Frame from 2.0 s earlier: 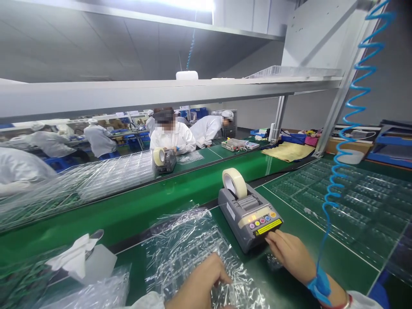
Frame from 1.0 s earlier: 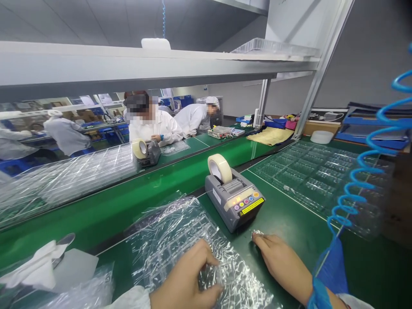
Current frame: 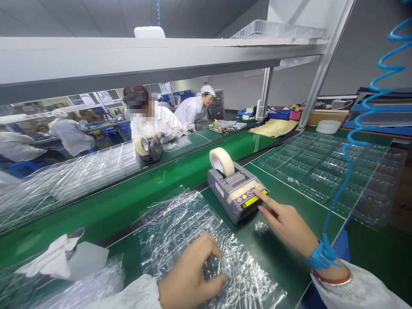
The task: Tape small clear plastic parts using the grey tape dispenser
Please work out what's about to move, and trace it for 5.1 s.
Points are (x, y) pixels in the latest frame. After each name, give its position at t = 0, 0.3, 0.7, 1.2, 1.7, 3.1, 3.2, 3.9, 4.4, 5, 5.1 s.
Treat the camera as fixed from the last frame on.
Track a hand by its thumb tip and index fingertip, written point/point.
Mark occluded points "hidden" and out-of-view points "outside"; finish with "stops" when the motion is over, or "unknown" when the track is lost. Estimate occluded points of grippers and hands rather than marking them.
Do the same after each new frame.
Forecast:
small clear plastic part: (221, 264) (221, 265) (222, 266) (222, 265) (222, 267) (225, 269) (225, 268) (224, 269) stops
left hand: (217, 275)/(220, 261) (219, 275)/(221, 261) (219, 275)/(221, 261) (220, 274)/(220, 262) (219, 274)/(221, 263) (221, 277)/(222, 265) (221, 276)/(222, 265) (222, 277)/(223, 266) (223, 279)/(223, 266) (223, 282)/(225, 269) (222, 283)/(225, 269)
right hand: (262, 208)/(254, 192) (268, 206)/(255, 192) (269, 204)/(254, 194) (274, 202)/(259, 188) (277, 207)/(265, 188) (265, 209)/(262, 214) (269, 211)/(265, 218) (260, 210)/(251, 208) (254, 206)/(252, 208) (261, 210)/(252, 207) (261, 209)/(253, 207)

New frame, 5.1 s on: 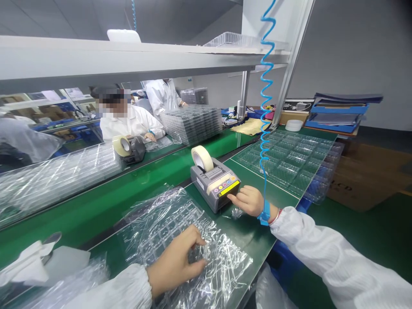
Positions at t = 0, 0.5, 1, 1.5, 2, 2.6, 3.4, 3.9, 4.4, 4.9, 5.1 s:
small clear plastic part: (203, 251) (205, 255) stops
right hand: (235, 198)/(229, 196) (233, 198)/(227, 197) (225, 199)/(231, 197) (225, 196)/(228, 198) (228, 195)/(229, 198) stops

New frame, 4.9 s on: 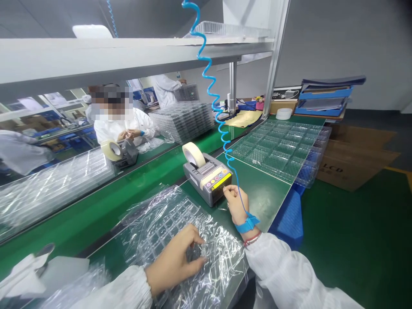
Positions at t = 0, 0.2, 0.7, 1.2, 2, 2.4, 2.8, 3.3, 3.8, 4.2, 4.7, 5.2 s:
crinkled strip of clear tape: hidden hidden (225, 188) (223, 189) (228, 196) (227, 195) (227, 195) (227, 195) (224, 194) (222, 194) stops
right hand: (225, 188)/(225, 191) (224, 187)/(225, 186) (224, 187)/(225, 191) (223, 185)/(223, 194) (230, 198)/(233, 199) (237, 185)/(225, 170) (237, 180)/(225, 170) (232, 191)/(231, 187) (228, 189)/(229, 187) (221, 188)/(230, 195) (223, 192)/(228, 191) (223, 191)/(226, 196)

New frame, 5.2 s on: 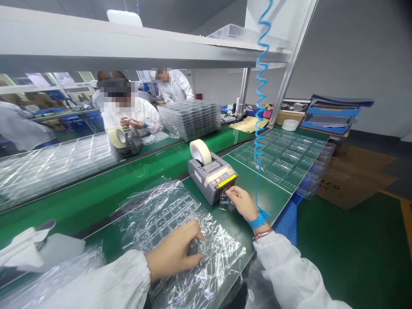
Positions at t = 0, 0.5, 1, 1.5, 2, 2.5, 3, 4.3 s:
small clear plastic part: (201, 246) (201, 246) (199, 247) (198, 239) (199, 241) (194, 227) (184, 217) (180, 223)
crinkled strip of clear tape: (225, 197) (232, 204) stops
short piece of clear tape: hidden hidden hidden hidden (226, 192) (231, 202) (209, 223) (207, 229)
left hand: (200, 255)/(201, 244) (200, 255)/(202, 244) (199, 255)/(202, 244) (198, 254)/(200, 243) (200, 253)/(201, 242) (198, 239)/(195, 233) (198, 232)/(192, 224) (198, 234)/(191, 226)
right hand: (227, 191)/(228, 196) (236, 202)/(236, 200) (240, 187)/(231, 171) (233, 172)/(232, 176) (230, 196)/(228, 192) (230, 198)/(234, 204) (214, 220)/(219, 231) (210, 225)/(220, 239)

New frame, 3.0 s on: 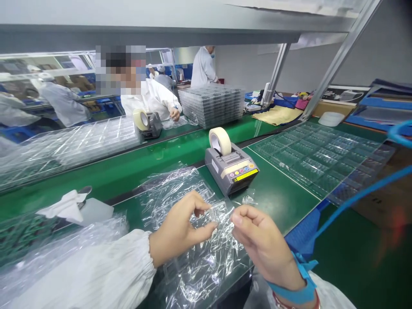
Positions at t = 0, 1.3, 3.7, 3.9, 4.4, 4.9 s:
small clear plastic part: (215, 215) (215, 220) hidden hidden (109, 176) (109, 176)
small clear plastic part: hidden hidden hidden hidden (173, 183) (189, 182)
right hand: (233, 214)/(236, 226) (227, 219)/(236, 233) (225, 225)/(216, 217) (216, 218)/(214, 218) (216, 207)/(215, 213) (222, 210)/(225, 218)

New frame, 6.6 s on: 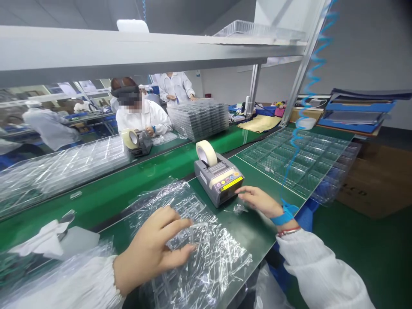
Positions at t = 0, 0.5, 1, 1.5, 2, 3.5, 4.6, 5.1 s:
small clear plastic part: (193, 234) (195, 230) (197, 229) (196, 229) (198, 233) (194, 232) (151, 177) (108, 199)
short piece of clear tape: (234, 195) (236, 203) (210, 230) (209, 229) (206, 232) (197, 233) hidden hidden
left hand: (189, 241)/(192, 225) (194, 235)/(194, 223) (198, 237)/(196, 225) (199, 238)/(197, 226) (197, 241)/(196, 230) (200, 240)/(194, 234) (155, 182)/(152, 180) unknown
right hand: (238, 195)/(236, 193) (237, 200)/(240, 206) (213, 229)/(217, 240) (213, 228)/(217, 241) (216, 239)/(219, 231) (212, 238)/(200, 229) (207, 225)/(207, 226) (200, 225)/(201, 232)

